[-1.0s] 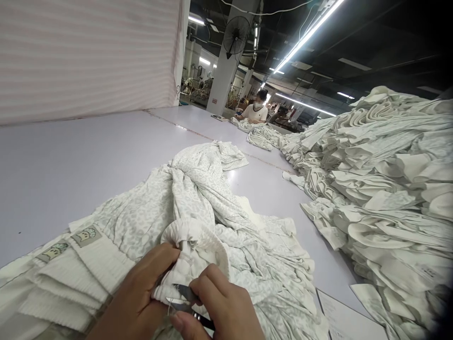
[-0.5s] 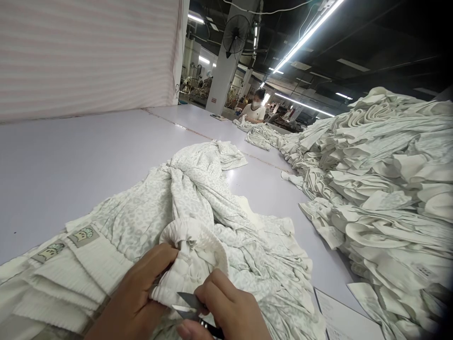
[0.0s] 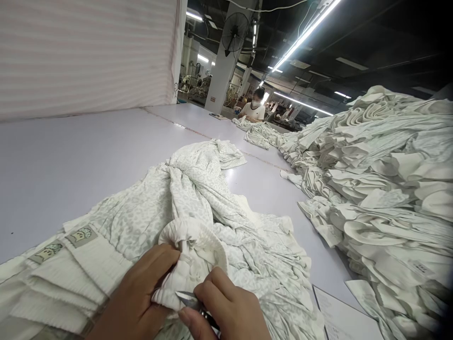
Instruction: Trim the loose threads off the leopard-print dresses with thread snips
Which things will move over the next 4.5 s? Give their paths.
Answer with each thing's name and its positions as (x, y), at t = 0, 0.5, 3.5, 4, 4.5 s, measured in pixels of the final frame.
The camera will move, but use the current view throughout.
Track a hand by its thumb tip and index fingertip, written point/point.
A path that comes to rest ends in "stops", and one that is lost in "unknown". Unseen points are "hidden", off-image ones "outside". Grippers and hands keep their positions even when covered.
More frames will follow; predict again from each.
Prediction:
black thread snips: (198, 308) (195, 310) (200, 266) stops
left hand: (176, 281)/(181, 287) (175, 283)/(181, 286) (185, 249)/(178, 270) (186, 252)/(175, 272) (183, 249)/(177, 267)
right hand: (180, 312)/(190, 312) (176, 316)/(188, 309) (194, 266)/(198, 271) stops

